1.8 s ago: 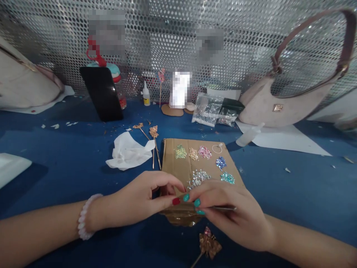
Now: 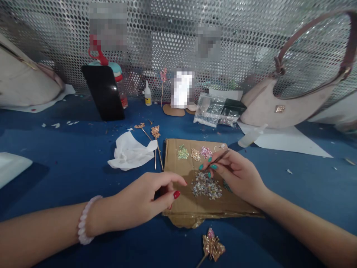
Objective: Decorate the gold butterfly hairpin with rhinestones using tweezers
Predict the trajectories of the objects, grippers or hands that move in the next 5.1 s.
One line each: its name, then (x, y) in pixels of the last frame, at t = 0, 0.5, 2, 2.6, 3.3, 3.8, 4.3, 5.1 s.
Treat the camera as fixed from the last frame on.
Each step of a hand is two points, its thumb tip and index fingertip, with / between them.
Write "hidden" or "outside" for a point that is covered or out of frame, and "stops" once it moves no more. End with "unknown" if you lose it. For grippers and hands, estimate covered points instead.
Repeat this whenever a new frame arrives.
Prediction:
metal tweezers: (215, 162) (216, 161) (210, 171) (216, 174) (219, 166) (215, 158) (215, 161) (222, 164)
left hand: (174, 195)/(186, 187) (172, 189)/(183, 182) (170, 192)/(185, 187) (171, 194)/(185, 189) (173, 195)/(185, 189) (173, 193)/(184, 191) (172, 195)/(182, 191) (174, 184)/(177, 189)
right hand: (212, 163)/(210, 165) (214, 164)/(208, 164) (209, 174)/(200, 173) (208, 174)/(201, 175) (213, 165)/(207, 169) (213, 163)/(207, 164) (212, 165)/(206, 167) (216, 169)/(219, 167)

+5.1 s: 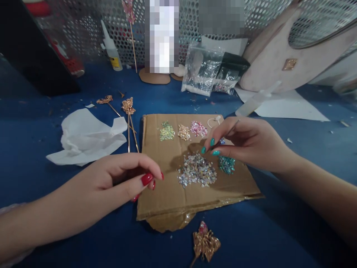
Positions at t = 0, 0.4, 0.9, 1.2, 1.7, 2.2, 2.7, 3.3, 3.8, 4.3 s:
metal tweezers: (219, 141) (220, 139) (224, 131) (223, 117) (225, 113) (225, 127) (225, 186) (223, 195) (224, 204) (221, 199)
left hand: (150, 178)/(156, 183) (150, 177)/(159, 184) (150, 177)/(160, 183) (149, 180)/(159, 186) (148, 182)/(158, 188) (151, 185)/(156, 191) (155, 184)/(165, 195) (156, 183)/(163, 197) stops
right hand: (210, 150)/(215, 146) (211, 150)/(214, 148) (213, 144)/(220, 141) (213, 127)/(222, 121) (214, 122)/(221, 114) (213, 134)/(222, 129) (204, 192)/(209, 196) (204, 196)/(215, 228) (209, 212)/(206, 226) (211, 208)/(207, 231)

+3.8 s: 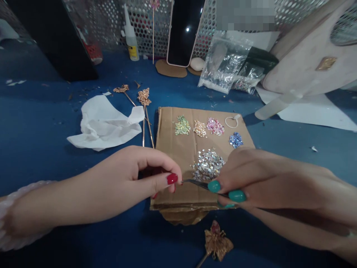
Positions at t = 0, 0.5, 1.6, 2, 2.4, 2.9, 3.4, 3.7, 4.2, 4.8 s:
metal tweezers: (259, 205) (257, 201) (257, 196) (265, 190) (263, 186) (250, 177) (246, 178) (244, 176) (240, 173) (238, 173)
left hand: (175, 177)/(179, 191) (173, 178)/(180, 191) (173, 179)/(179, 192) (169, 160)/(165, 181) (170, 165)/(170, 181) (179, 185)/(167, 189) (178, 177)/(171, 199) (174, 167)/(175, 190) (175, 179)/(174, 189) (174, 169)/(173, 199)
right hand: (239, 212)/(238, 226) (242, 208)/(242, 231) (236, 185)/(249, 218) (227, 183)/(244, 198) (226, 182)/(243, 193) (224, 177)/(238, 183) (224, 178)/(232, 182) (223, 176)/(229, 180) (223, 174)/(226, 178) (223, 177)/(224, 178)

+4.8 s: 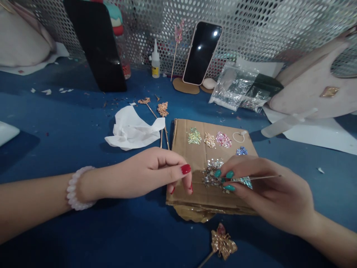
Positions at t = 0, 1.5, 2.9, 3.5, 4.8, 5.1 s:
metal tweezers: (243, 179) (258, 184) (253, 188) (253, 190) (251, 192) (250, 192)
left hand: (191, 169)/(189, 193) (187, 188)/(196, 198) (188, 191)/(194, 203) stops
right hand: (230, 182)/(232, 181) (233, 183)/(249, 188) (232, 186)/(246, 196) (230, 185)/(242, 199) (230, 190)/(242, 198) (229, 188)/(241, 196)

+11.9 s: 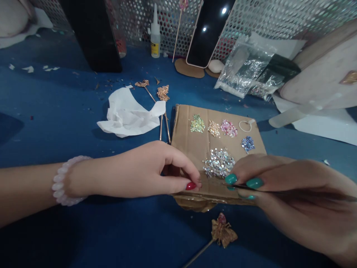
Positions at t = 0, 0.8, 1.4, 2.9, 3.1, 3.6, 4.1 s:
metal tweezers: (271, 191) (272, 196) (272, 191) (246, 194) (247, 197) (264, 215) (264, 188)
left hand: (189, 184)/(202, 189) (190, 184)/(201, 189) (190, 183)/(203, 190) (191, 188)/(193, 189) (191, 189)/(193, 190) (196, 188)/(206, 166) (192, 188)/(208, 171)
right hand: (240, 184)/(258, 194) (246, 188)/(261, 203) (243, 182)/(258, 196) (232, 190)/(236, 203) (232, 191)/(235, 206) (243, 204)/(251, 222) (250, 187)/(272, 187)

